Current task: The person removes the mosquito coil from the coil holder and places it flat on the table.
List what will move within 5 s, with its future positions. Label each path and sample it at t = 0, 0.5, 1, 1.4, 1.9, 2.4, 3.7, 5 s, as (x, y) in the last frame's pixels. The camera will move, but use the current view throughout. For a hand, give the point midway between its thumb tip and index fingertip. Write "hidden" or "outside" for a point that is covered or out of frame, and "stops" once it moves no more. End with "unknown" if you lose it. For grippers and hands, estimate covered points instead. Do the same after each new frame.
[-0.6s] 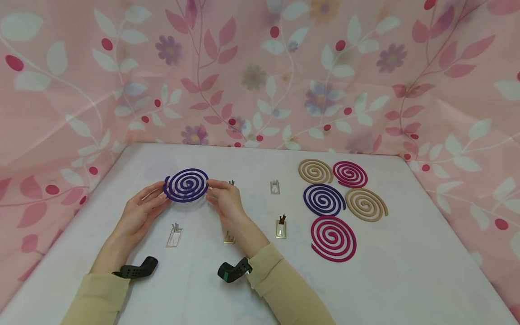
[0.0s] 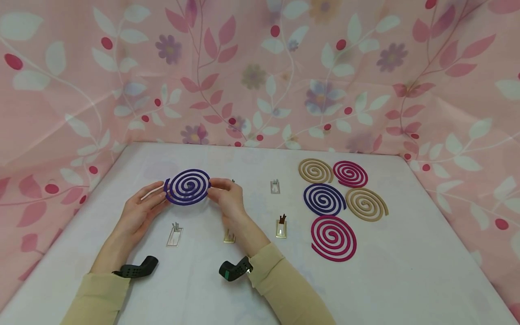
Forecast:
purple spiral mosquito coil: (188, 187) (202, 188) (236, 194) (256, 200) (285, 197) (315, 191) (365, 211) (382, 238)
left hand: (161, 189) (177, 188) (209, 195) (232, 198) (259, 195) (291, 186) (342, 208) (358, 233)
right hand: (205, 186) (220, 183) (254, 190) (276, 198) (305, 195) (336, 190) (386, 209) (397, 229)

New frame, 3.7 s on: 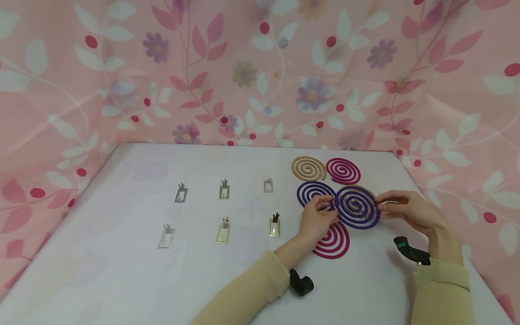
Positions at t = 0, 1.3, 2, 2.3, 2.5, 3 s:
purple spiral mosquito coil: (357, 208) (374, 234) stops
left hand: (335, 206) (351, 229) (348, 230) (347, 227) (345, 223) (343, 214)
right hand: (378, 205) (389, 224) (389, 223) (386, 218) (384, 214) (381, 205)

